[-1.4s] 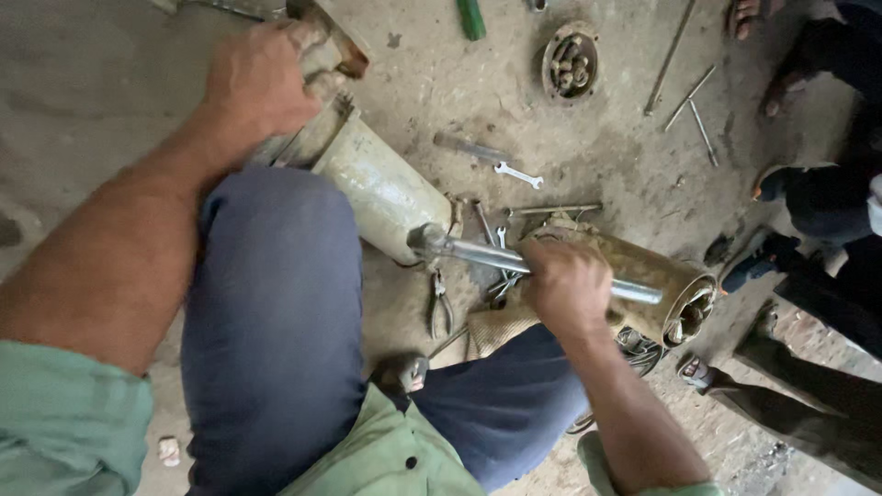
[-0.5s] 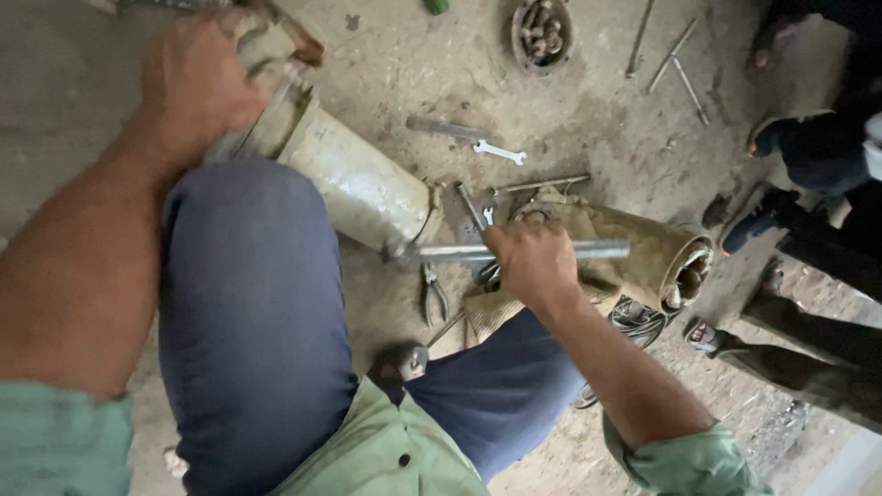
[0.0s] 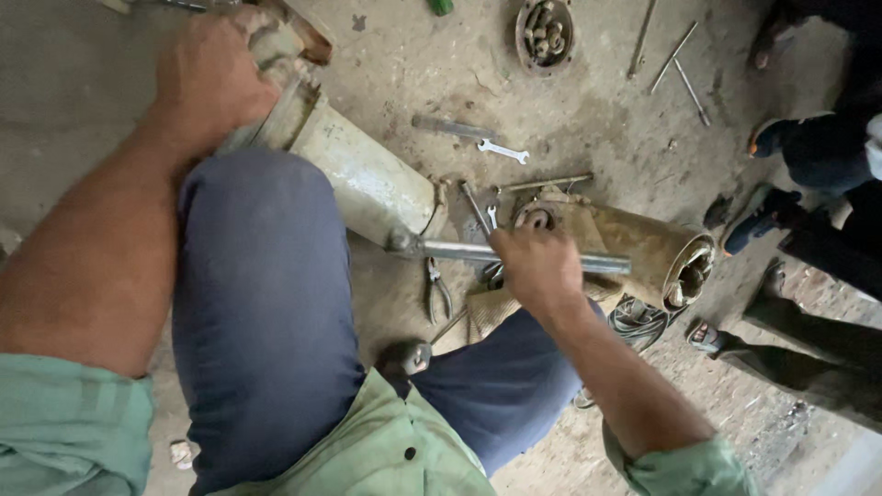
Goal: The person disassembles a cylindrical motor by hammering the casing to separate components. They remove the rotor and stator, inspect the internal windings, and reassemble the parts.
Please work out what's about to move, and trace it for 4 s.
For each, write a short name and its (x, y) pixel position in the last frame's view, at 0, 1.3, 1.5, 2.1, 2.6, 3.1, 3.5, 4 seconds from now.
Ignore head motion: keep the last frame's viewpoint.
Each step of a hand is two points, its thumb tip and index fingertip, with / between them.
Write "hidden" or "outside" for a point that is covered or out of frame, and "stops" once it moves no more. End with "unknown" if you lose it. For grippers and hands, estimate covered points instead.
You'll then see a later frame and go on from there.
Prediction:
steel ball-peen hammer: (482, 252) (467, 264) (471, 272) (539, 229) (571, 192) (488, 197) (494, 187) (513, 184)
pale grey-green cylindrical pump motor: (331, 152) (318, 153) (317, 163) (297, 169) (311, 166) stops
left hand: (272, 71)/(256, 22) (257, 64)/(228, 18) (242, 99)/(213, 48) (191, 140)/(155, 105) (223, 147)/(188, 116) (237, 149)/(188, 106) stops
right hand: (507, 246)/(499, 244) (488, 260)/(484, 263) (501, 271)/(489, 278) (539, 255)/(555, 237) (548, 208)/(563, 199) (469, 204)/(477, 163) (457, 177)/(444, 157) (480, 171)/(463, 149)

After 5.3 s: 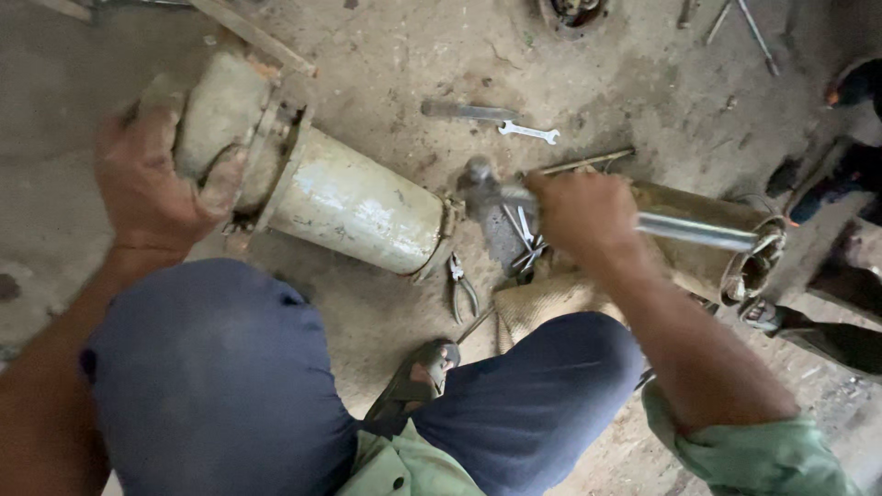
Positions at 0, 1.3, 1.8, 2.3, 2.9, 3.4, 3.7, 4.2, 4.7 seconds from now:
steel ball-peen hammer: (579, 211) (554, 190) stops
pale grey-green cylindrical pump motor: (314, 182) (296, 180) (321, 186) stops
left hand: (236, 164)/(182, 125) (179, 147)/(130, 108) (288, 159)/(254, 110) (369, 244)/(400, 201) (377, 232)/(397, 183) (391, 251)/(403, 214) (396, 294)/(391, 236) (424, 275)/(402, 216) (424, 292)/(397, 263)
right hand: (551, 209)/(544, 195) (563, 234)/(579, 202) (596, 234)/(590, 213) (611, 217)/(612, 194) (604, 206)/(617, 189) stops

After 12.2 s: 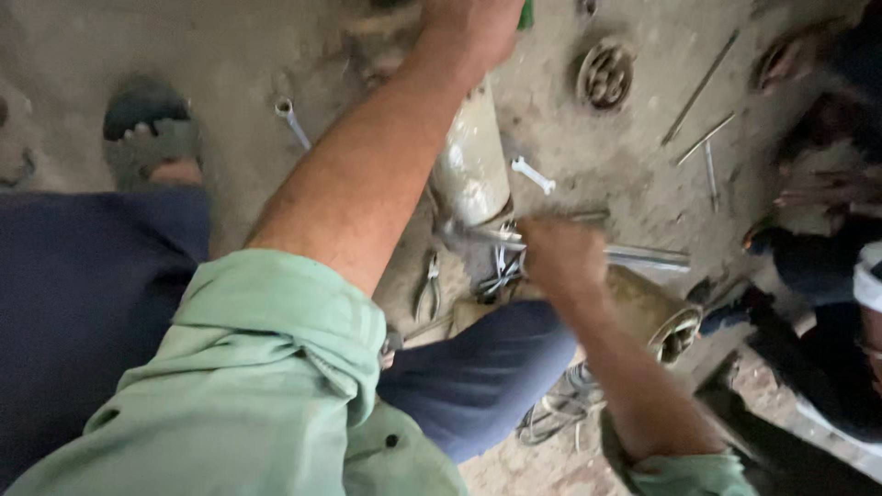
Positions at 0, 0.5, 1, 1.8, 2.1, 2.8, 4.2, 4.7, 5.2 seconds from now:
steel ball-peen hammer: (537, 245) (530, 220) (517, 238) (496, 213) (470, 183) (469, 166) (469, 421) (499, 291) (510, 242)
pale grey-green cylindrical pump motor: (466, 131) hidden hidden (356, 134) (347, 124) (351, 123) (321, 151) (325, 164) (338, 167)
right hand: (537, 240)/(532, 236) (535, 228)/(523, 211) (529, 241)/(521, 233) (501, 219)/(507, 211) (460, 198)/(479, 182) (457, 189)/(483, 178) (449, 418)/(476, 427) (482, 303)/(513, 275) (499, 260)/(516, 224)

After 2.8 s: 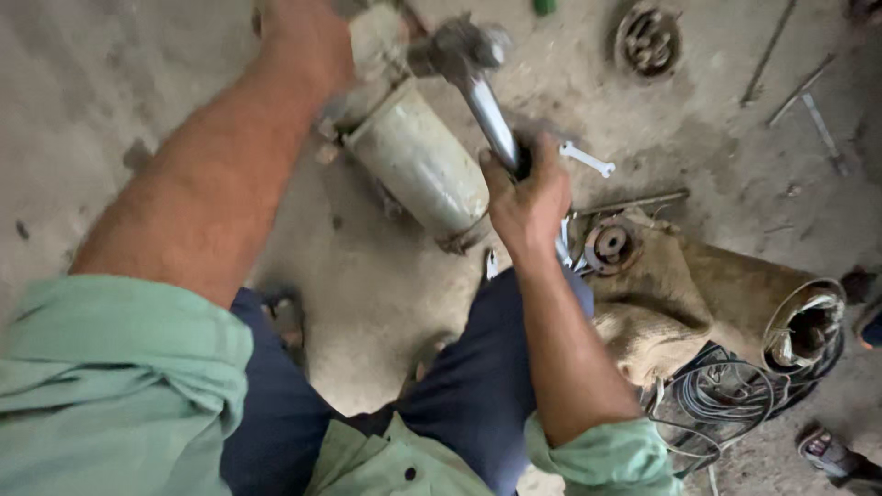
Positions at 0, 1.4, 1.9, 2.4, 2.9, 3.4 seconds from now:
steel ball-peen hammer: (496, 131) (532, 405) (543, 250) (554, 204) (522, 194) (507, 181)
pale grey-green cylindrical pump motor: (400, 135) (371, 156) (375, 166) (385, 165) stops
left hand: (361, 90)/(320, 56) (355, 121)/(351, 65) (342, 117)/(338, 84) (346, 119)/(348, 84) (342, 113)/(353, 84) (349, 118)/(356, 88)
right hand: (487, 153)/(512, 139) (509, 401)/(541, 411) (525, 262)/(557, 230) (542, 220)/(557, 186) (519, 209)/(542, 188) (500, 200)/(525, 183)

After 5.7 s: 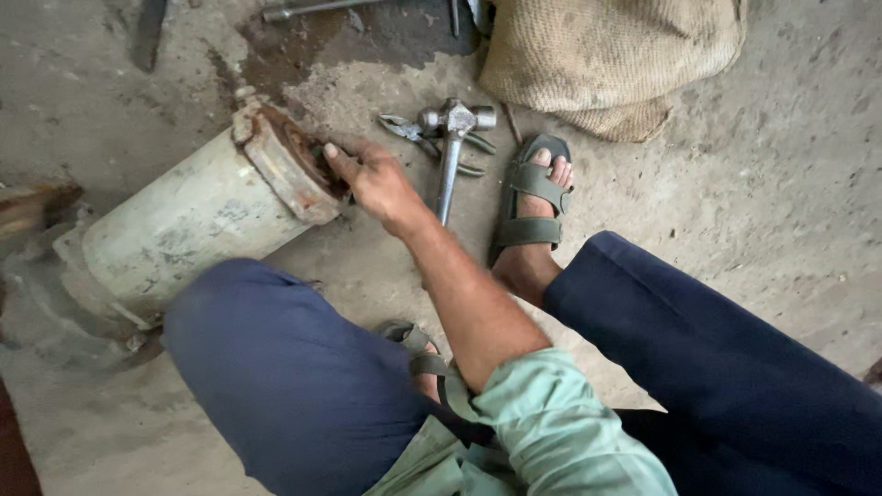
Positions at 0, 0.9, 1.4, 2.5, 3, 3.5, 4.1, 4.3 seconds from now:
steel ball-peen hammer: (449, 172) (449, 172) (455, 186) (416, 204) (399, 270) (343, 253) (249, 296) (273, 236)
pale grey-green cylindrical pump motor: (158, 248) (186, 221) (195, 224) (218, 196) (224, 192) (219, 194) (210, 225) (216, 213)
left hand: (16, 220)/(14, 229) outside (55, 249)/(15, 252) (57, 198)/(19, 208) (62, 197)/(39, 205) (38, 197)/(27, 206) (17, 249)/outside (36, 242)/(32, 242)
right hand: (332, 156)/(329, 141) (351, 161)/(357, 176) (426, 204)/(460, 195) (409, 258)/(416, 222) (397, 296)/(389, 246) (335, 285)/(347, 279) (241, 287)/(266, 303) (270, 269)/(280, 279)

